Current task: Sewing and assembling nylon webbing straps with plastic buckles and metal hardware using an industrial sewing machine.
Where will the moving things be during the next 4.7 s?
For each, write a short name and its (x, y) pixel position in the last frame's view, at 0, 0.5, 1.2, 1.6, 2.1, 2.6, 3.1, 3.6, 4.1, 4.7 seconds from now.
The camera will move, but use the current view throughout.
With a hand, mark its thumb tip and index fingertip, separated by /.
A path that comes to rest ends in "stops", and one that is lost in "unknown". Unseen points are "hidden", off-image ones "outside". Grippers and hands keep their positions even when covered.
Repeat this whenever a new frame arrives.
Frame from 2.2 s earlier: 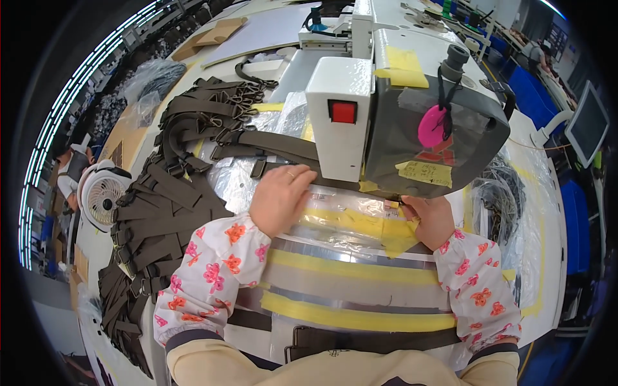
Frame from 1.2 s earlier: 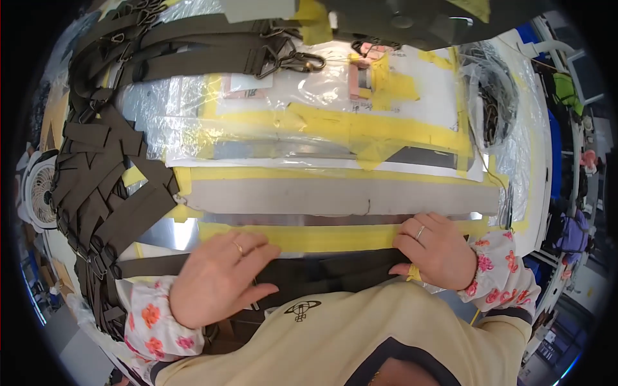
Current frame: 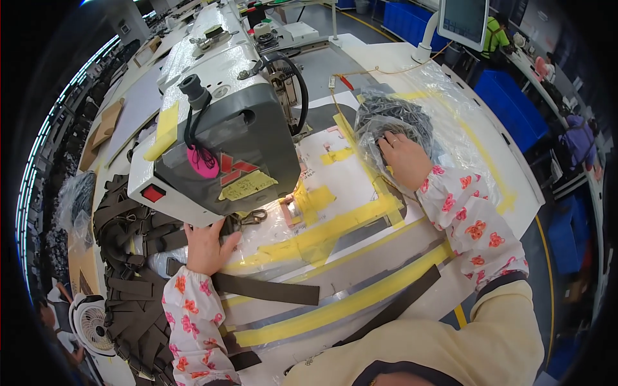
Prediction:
olive webbing strap with buckle: (246, 287) (224, 267) (229, 260) (231, 261) (228, 260) (227, 260) (222, 261) (223, 266) (230, 263) (234, 259)
metal snap hook: hidden hidden hidden hidden hidden (389, 140) (310, 211) (300, 234) hidden hidden
left hand: (229, 229)/(220, 211) (275, 274)/(272, 249) (294, 236)/(289, 238) (298, 241)/(292, 244) (298, 239)/(292, 240) (301, 236)/(297, 237) (286, 225)/(285, 219) (295, 235)/(288, 231) (306, 237)/(294, 232) (287, 229)/(287, 218)
right hand: (391, 158)/(384, 144) (389, 144)/(389, 141) (404, 148)/(407, 140) (394, 143)/(400, 140) (384, 147)/(378, 141) (382, 131)/(389, 131) (313, 223)/(309, 216) (310, 232)/(295, 221) (297, 224)/(298, 234) (298, 222)/(302, 238)

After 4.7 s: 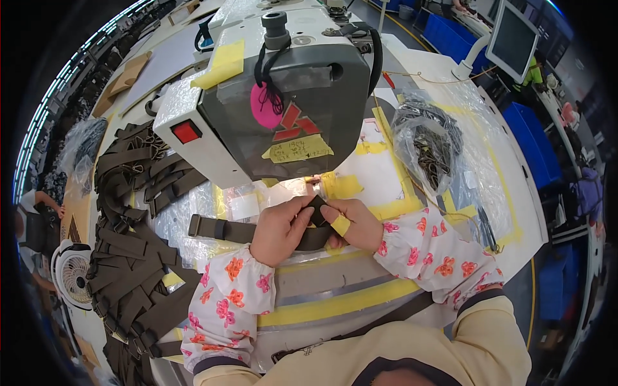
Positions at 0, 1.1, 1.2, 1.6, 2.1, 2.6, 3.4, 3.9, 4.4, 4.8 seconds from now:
olive webbing strap with buckle: (246, 233) (240, 242) (243, 238) (279, 239) (277, 203) (278, 206) (257, 205) (247, 201) (240, 206) (238, 200)
metal snap hook: hidden (340, 232) (340, 233) (344, 237) (339, 189) hidden hidden hidden hidden hidden
left hand: (309, 212)/(311, 201) (314, 225)/(316, 220) (319, 238)/(325, 232) (306, 219)/(305, 205) (306, 205)/(316, 193) (311, 211)/(321, 193) (305, 213)/(314, 197) (302, 204)/(313, 192) (297, 209)/(310, 198) (298, 203)/(307, 192)
right hand: (322, 206)/(321, 224) (321, 199)/(318, 206) (321, 194)/(317, 201) (318, 200)/(310, 214) (322, 207)/(328, 179) (338, 198)/(326, 181) (333, 207)/(322, 191) (334, 206)/(326, 196) stops

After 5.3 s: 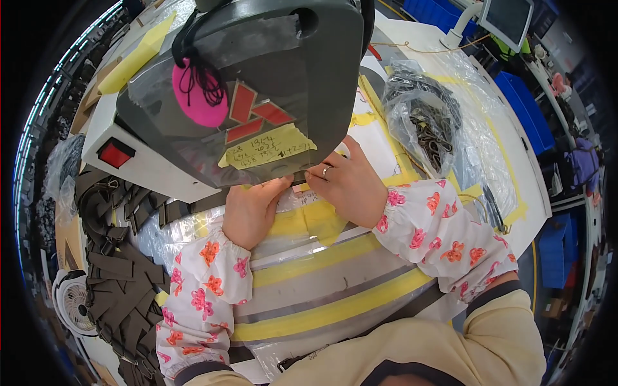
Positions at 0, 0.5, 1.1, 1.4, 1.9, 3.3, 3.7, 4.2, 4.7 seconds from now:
olive webbing strap with buckle: (210, 202) (189, 196) (212, 209) (214, 206) (211, 200) (189, 207) (175, 195) stops
olive webbing strap with slider: (411, 308) (411, 308) (411, 308) (411, 308) (411, 308) (411, 308) (411, 308) (323, 352) (105, 283)
left hand: (279, 190)/(288, 178) (279, 182)/(286, 169) (287, 203)/(294, 193) (285, 207)/(291, 198) (277, 195)/(286, 188) (129, 212)/(129, 192) (248, 329)/(242, 310) (271, 369)/(264, 362) (121, 357)/(104, 347)
right hand: (323, 185)/(322, 183) (334, 177)/(316, 170) (327, 198)/(317, 189) (325, 198)/(317, 191) (328, 188)/(318, 184) (264, 224)/(257, 219) (406, 310)/(387, 292) (403, 319)/(400, 309) (140, 288)/(144, 282)

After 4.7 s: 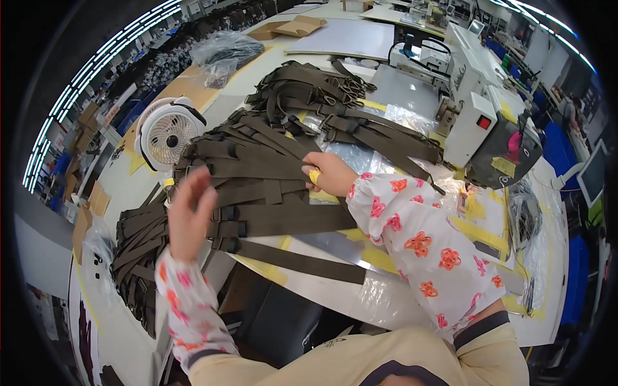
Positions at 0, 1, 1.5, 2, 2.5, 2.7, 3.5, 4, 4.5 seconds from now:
bundle of olive webbing straps: (256, 179) (245, 186) (239, 185) (226, 185) (241, 204) (299, 213) (429, 248) (410, 248) (418, 233)
left hand: (207, 194)/(201, 171) (211, 234)/(208, 224) (209, 220)/(212, 217) (214, 184)/(229, 182) (244, 216)/(251, 207) (320, 239)/(325, 222) (494, 290)/(487, 304) (491, 301)/(488, 300) (438, 322)/(437, 316)
right hand: (304, 171)/(305, 172) (287, 159)/(309, 139) (253, 163)/(282, 134) (238, 186)/(263, 160) (259, 210)/(260, 181) (336, 226)/(323, 184) (498, 271)/(488, 229) (477, 297)/(482, 251) (495, 289)/(497, 263)

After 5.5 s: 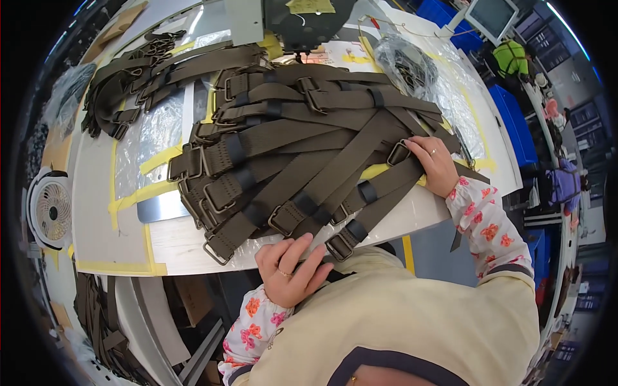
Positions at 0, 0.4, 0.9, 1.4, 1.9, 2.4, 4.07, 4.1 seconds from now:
bundle of olive webbing straps: (299, 150) (309, 156) (317, 156) (330, 145) (333, 132) (343, 123) (302, 167) (302, 167)
left hand: (316, 257)/(316, 245) (333, 253)/(343, 231) (286, 251)/(296, 241) (250, 249)/(252, 242) (243, 99)/(241, 71) (281, 160)/(281, 125) (206, 102)/(203, 87) (209, 105)/(205, 91)
right hand: (418, 162)/(408, 141) (413, 162)/(399, 142) (440, 176)/(438, 158) (444, 187)/(447, 165) (441, 178)/(434, 165) (441, 147)/(399, 102) (293, 124)/(291, 82) (292, 130)/(287, 88)

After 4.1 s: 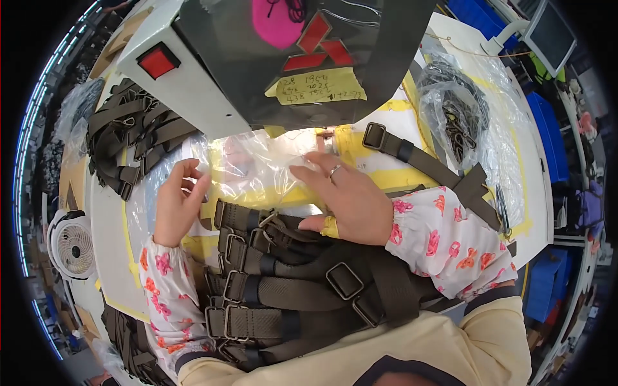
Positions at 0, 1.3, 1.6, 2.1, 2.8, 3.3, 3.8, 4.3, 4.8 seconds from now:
bundle of olive webbing straps: (314, 285) (303, 298) (310, 276) (321, 280) (348, 262) stops
clear plastic bag of metal hooks: (452, 111) (452, 111) (452, 111) (452, 111) (452, 111) (452, 111) (445, 108) (404, 68) (424, 83)
olive webbing strap with buckle: (425, 162) (425, 162) (425, 162) (425, 162) (377, 235) (360, 215) (402, 191) stops
olive webbing strap with metal loop: hidden hidden hidden hidden (275, 203) (230, 180) (235, 188) stops
left hand: (205, 178)/(200, 157) (229, 274)/(237, 258) (211, 214)/(209, 200) (291, 230)/(296, 218) (280, 203)/(279, 185) (327, 195)/(336, 151) (333, 194)/(329, 189) (334, 197)/(327, 189) (329, 193)/(324, 185)
right hand: (305, 224)/(296, 170) (309, 278)/(288, 227) (300, 220)/(292, 188) (340, 198)/(341, 176) (317, 220)/(311, 195) (324, 192)/(323, 181) (460, 89)/(470, 88) (421, 59)/(428, 56) (420, 91)/(427, 80)

